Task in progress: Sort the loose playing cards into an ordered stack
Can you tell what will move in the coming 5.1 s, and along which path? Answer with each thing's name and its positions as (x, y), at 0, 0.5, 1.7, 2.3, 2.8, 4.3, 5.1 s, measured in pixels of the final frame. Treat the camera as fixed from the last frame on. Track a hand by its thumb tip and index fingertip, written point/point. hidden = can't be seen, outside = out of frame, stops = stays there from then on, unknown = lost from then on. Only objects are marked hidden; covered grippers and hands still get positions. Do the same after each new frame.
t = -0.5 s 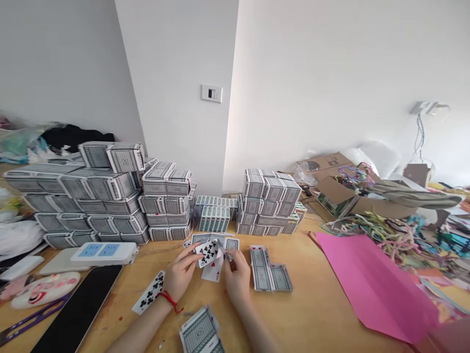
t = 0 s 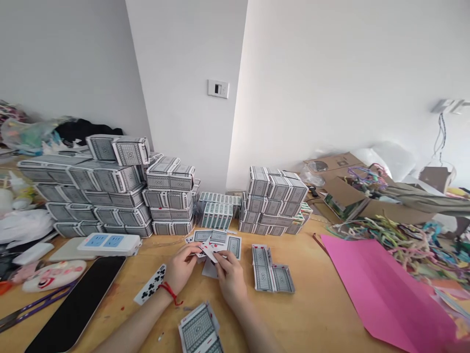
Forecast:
two of hearts playing card: (211, 253) (213, 248) (209, 259) (209, 260) (212, 263) stops
black-suit playing card: (201, 250) (204, 249) (204, 255) (200, 254) (204, 256) (206, 262) (206, 262)
left hand: (196, 255)/(202, 254) (196, 259)/(202, 259) (206, 262)/(202, 264) (200, 256)/(201, 254) (206, 262)/(209, 261) (205, 264)/(215, 262) (207, 264)/(211, 258)
right hand: (220, 264)/(211, 254) (227, 252)/(226, 242) (220, 257)/(217, 263) (216, 267)/(216, 269) (219, 265)/(219, 272) (222, 264)/(216, 267) (221, 264)/(215, 268)

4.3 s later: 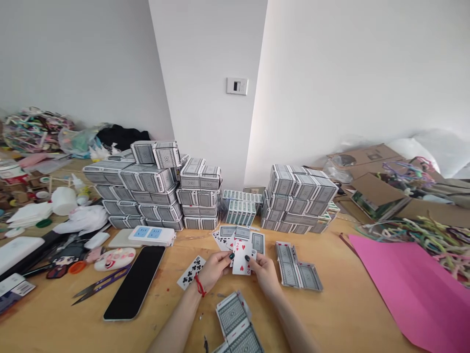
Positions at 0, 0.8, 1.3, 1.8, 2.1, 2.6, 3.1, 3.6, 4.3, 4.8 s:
black-suit playing card: (235, 255) (234, 255) (235, 256) (235, 255) (234, 255) (247, 259) (248, 260) (247, 262) (249, 259) (250, 257)
left hand: (234, 256)/(242, 255) (236, 256)/(238, 252) (237, 257)/(236, 254) (237, 256)/(235, 258) (234, 254)/(231, 259) (233, 250)/(236, 253) (235, 252)/(232, 262) stops
right hand: (250, 258)/(244, 259) (248, 258)/(243, 260) (248, 258)/(242, 257) (248, 258)/(242, 257) (246, 259)/(240, 257) (245, 261)/(240, 263) (243, 264)/(242, 266) (241, 265)/(240, 264) (245, 262)/(241, 259) (245, 260)/(242, 258)

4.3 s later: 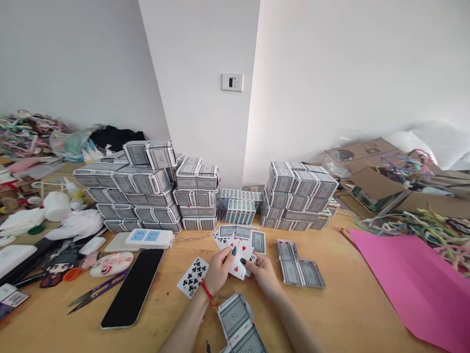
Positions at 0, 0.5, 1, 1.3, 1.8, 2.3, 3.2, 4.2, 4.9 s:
left hand: (235, 255)/(232, 265) (234, 253)/(232, 264) (235, 256)/(228, 265) (236, 256)/(229, 265) (236, 255)/(231, 267) (234, 253)/(228, 261) (236, 253)/(231, 262) (239, 262)/(243, 262) (238, 261)/(242, 265)
right hand: (245, 263)/(241, 259) (246, 260)/(243, 258) (246, 259)/(247, 260) (247, 258)/(246, 258) (248, 254)/(244, 256) (245, 257)/(243, 260) (247, 254)/(244, 259) stops

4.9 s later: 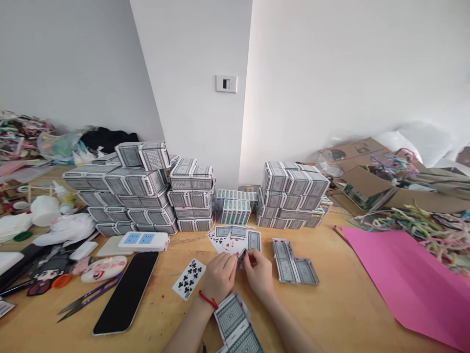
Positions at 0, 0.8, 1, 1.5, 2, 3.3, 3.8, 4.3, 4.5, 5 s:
left hand: (234, 261)/(238, 264) (230, 258)/(233, 260) (228, 256)/(231, 258) (225, 253)/(227, 255) (226, 254)/(228, 256) (225, 253)/(227, 256) (228, 256)/(231, 257) (229, 256)/(232, 256) stops

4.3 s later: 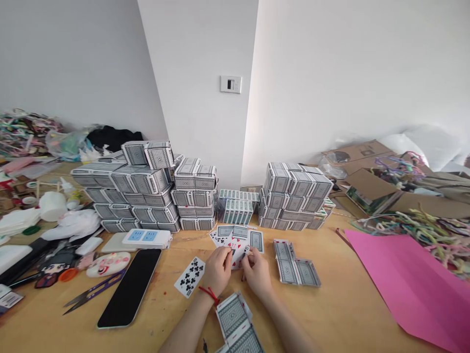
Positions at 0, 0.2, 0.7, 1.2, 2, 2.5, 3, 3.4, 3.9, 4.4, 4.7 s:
left hand: (231, 255)/(234, 256) (231, 256)/(235, 256) (232, 257)/(236, 255) (231, 256)/(236, 253) (230, 254)/(234, 253) (228, 253)/(231, 250) (228, 252)/(230, 251) (228, 252)/(230, 250) (236, 260)/(238, 263) (238, 262)/(238, 268) (237, 262)/(238, 267)

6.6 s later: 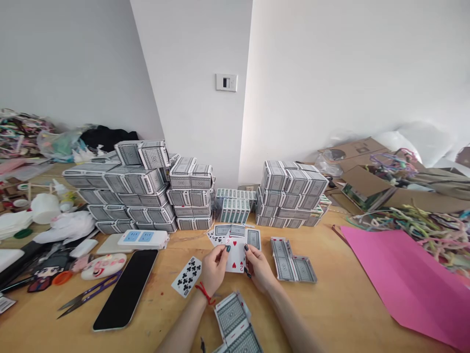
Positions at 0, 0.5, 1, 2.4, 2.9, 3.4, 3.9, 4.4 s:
left hand: (228, 252)/(229, 255) (229, 255)/(229, 261) (233, 257)/(229, 266) (229, 252)/(232, 256) (229, 251)/(233, 250) (229, 252)/(232, 249) (228, 253)/(230, 252) (228, 254)/(231, 254)

